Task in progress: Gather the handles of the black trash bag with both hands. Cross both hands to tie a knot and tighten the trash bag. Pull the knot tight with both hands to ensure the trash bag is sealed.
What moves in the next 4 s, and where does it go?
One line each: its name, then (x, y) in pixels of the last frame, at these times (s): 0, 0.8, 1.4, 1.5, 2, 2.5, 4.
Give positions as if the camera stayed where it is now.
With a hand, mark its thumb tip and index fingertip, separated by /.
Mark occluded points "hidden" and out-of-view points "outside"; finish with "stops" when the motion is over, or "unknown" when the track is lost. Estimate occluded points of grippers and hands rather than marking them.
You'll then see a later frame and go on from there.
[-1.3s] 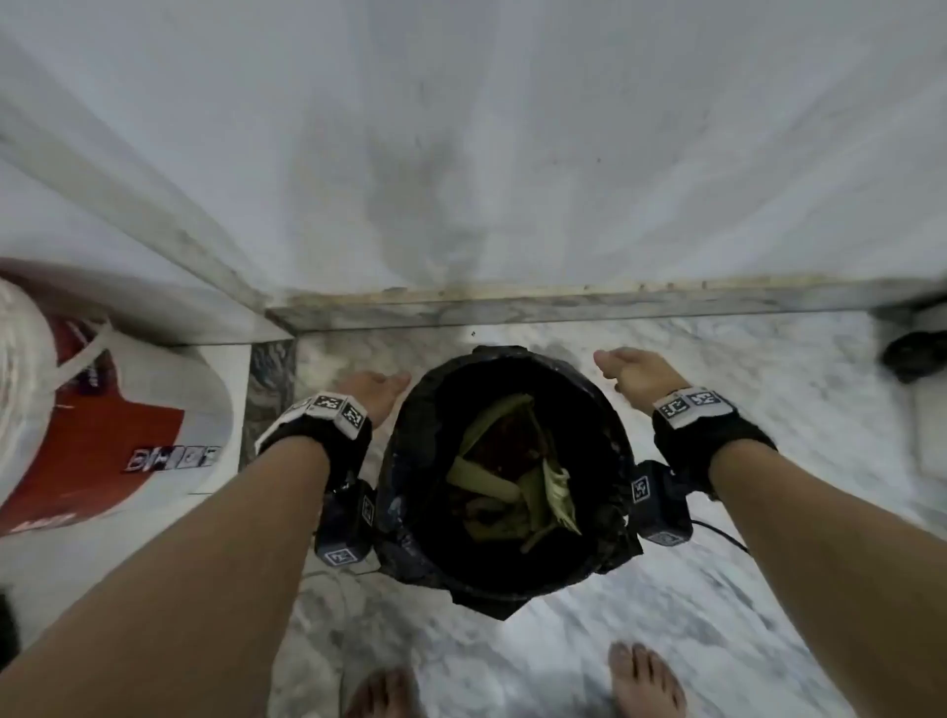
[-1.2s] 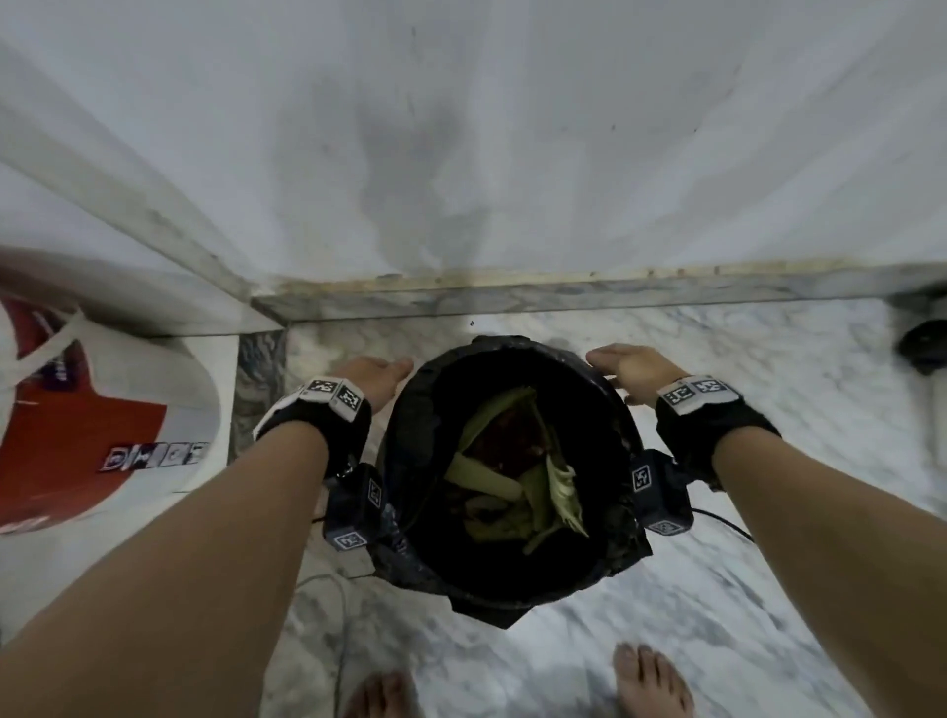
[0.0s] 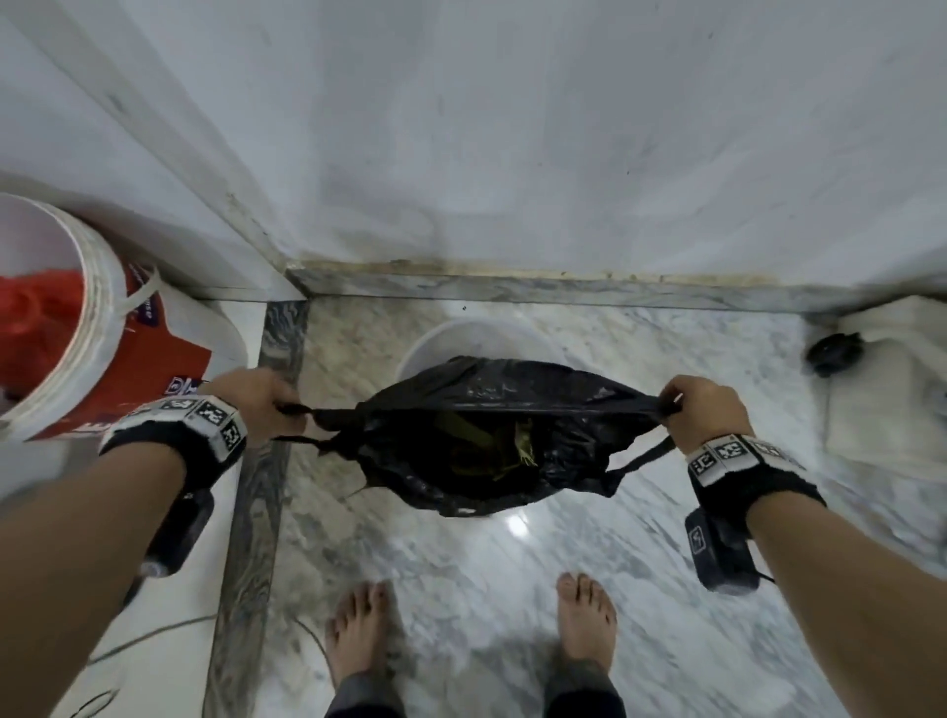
black trash bag: (485, 432) (512, 405) (502, 416) (497, 426) (487, 398) (480, 410) (493, 417)
left hand: (312, 423)/(300, 428) (462, 291)/(494, 299) (517, 289)/(514, 277) (515, 302)/(511, 289) (407, 288)/(411, 288) (375, 342)/(378, 342) (419, 344)/(395, 374)
right hand: (666, 415)/(662, 410) (600, 280)/(572, 281) (514, 302)/(481, 278) (508, 310)/(497, 294) (533, 342)/(530, 360) (549, 361)/(552, 377) (605, 363)/(607, 370)

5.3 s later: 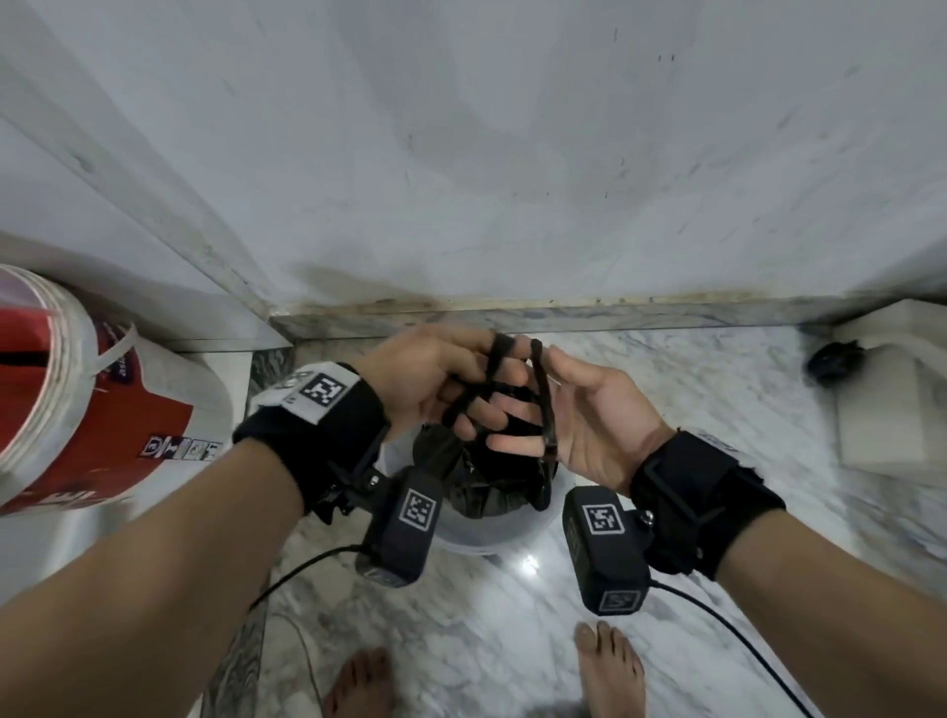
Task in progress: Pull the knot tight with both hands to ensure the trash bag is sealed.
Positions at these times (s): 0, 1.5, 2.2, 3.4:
black trash bag: (488, 462) (488, 440) (487, 441) (479, 450)
left hand: (480, 375)/(530, 359) (445, 341)/(434, 361) (435, 355)/(419, 371) (387, 390)/(384, 386)
right hand: (541, 348)/(495, 351) (562, 335)/(563, 358) (604, 344)/(599, 364) (598, 407)/(587, 383)

